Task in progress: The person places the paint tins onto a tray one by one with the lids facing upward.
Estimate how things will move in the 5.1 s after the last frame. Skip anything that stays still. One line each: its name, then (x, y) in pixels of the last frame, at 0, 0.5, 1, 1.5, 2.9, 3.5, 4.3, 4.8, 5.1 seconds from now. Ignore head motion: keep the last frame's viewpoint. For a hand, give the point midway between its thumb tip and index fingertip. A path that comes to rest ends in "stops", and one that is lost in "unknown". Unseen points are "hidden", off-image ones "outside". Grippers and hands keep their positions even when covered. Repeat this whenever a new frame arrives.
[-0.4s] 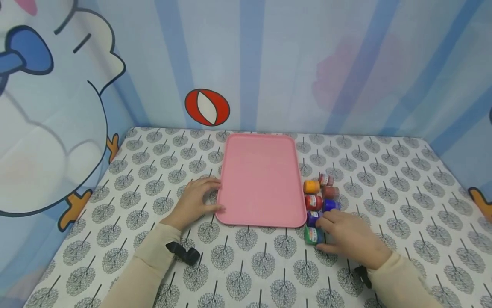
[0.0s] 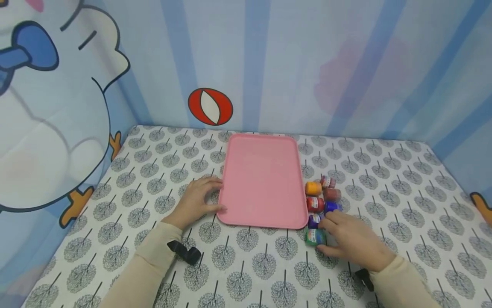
green paint tin: (315, 237) (317, 232) (304, 220) (287, 211) (277, 213) stops
right hand: (312, 233) (312, 228) (299, 216) (285, 207) (275, 206) (289, 205) (305, 215) (312, 220) (314, 225)

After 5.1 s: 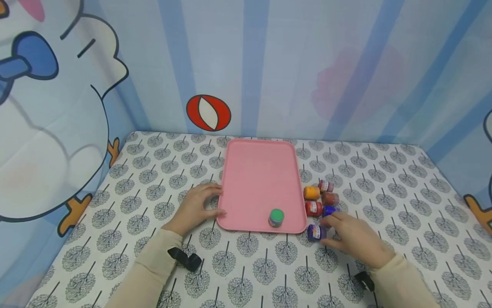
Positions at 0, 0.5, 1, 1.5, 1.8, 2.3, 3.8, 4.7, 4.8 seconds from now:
purple paint tin: (317, 232) (317, 231) (316, 230) (318, 222) (313, 216) (299, 208) (280, 203) stops
right hand: (313, 228) (313, 227) (315, 224) (314, 218) (308, 212) (295, 204) (276, 198) stops

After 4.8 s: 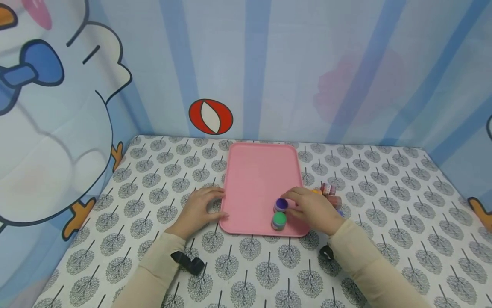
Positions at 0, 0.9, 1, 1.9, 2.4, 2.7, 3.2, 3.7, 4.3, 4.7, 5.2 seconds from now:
red paint tin: (315, 210) (315, 210) (315, 210) (315, 210) (316, 212) (316, 212) (317, 211) (318, 206) (317, 202) (313, 198) (300, 195)
right hand: (280, 200) (293, 198) (295, 198) (310, 202) (311, 207) (310, 209) (311, 210) (311, 204) (308, 199) (303, 195) (293, 192)

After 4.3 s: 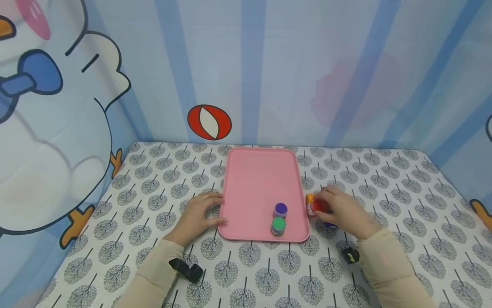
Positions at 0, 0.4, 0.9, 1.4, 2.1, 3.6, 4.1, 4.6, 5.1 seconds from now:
red paint tin: (317, 206) (313, 201) (300, 199) (291, 198) (283, 197) stops
right hand: (307, 203) (303, 199) (293, 196) (285, 196) (277, 194) (280, 193) (290, 191) (298, 191) (305, 193)

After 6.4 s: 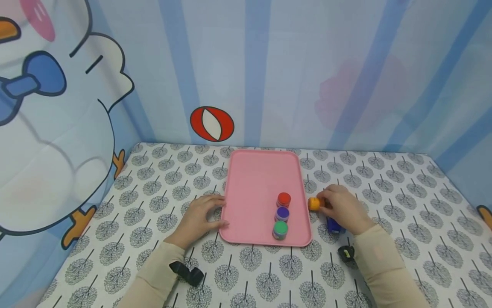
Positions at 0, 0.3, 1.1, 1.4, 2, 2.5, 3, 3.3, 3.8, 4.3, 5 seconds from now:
orange-yellow paint tin: (315, 204) (315, 203) (315, 202) (315, 200) (315, 200) (314, 203) (310, 211) (305, 220) (301, 229) stops
right hand: (311, 200) (311, 201) (311, 200) (311, 199) (308, 197) (308, 199) (303, 207) (299, 214) (293, 223) (293, 224) (300, 215)

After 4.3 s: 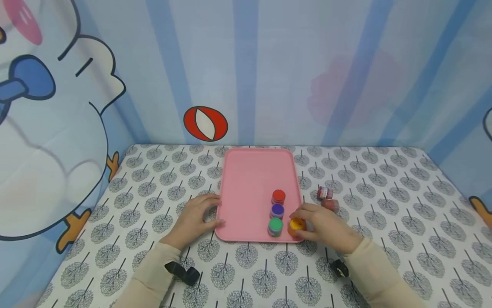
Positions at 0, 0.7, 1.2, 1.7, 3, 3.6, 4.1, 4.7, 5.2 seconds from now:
blue paint tin: (327, 221) (327, 221) (327, 221) (327, 221) (330, 224) (330, 223) (332, 222) (329, 215) (317, 207)
right hand: (288, 221) (294, 212) (303, 206) (318, 204) (323, 221) (320, 214) (322, 214) (319, 209) (310, 202)

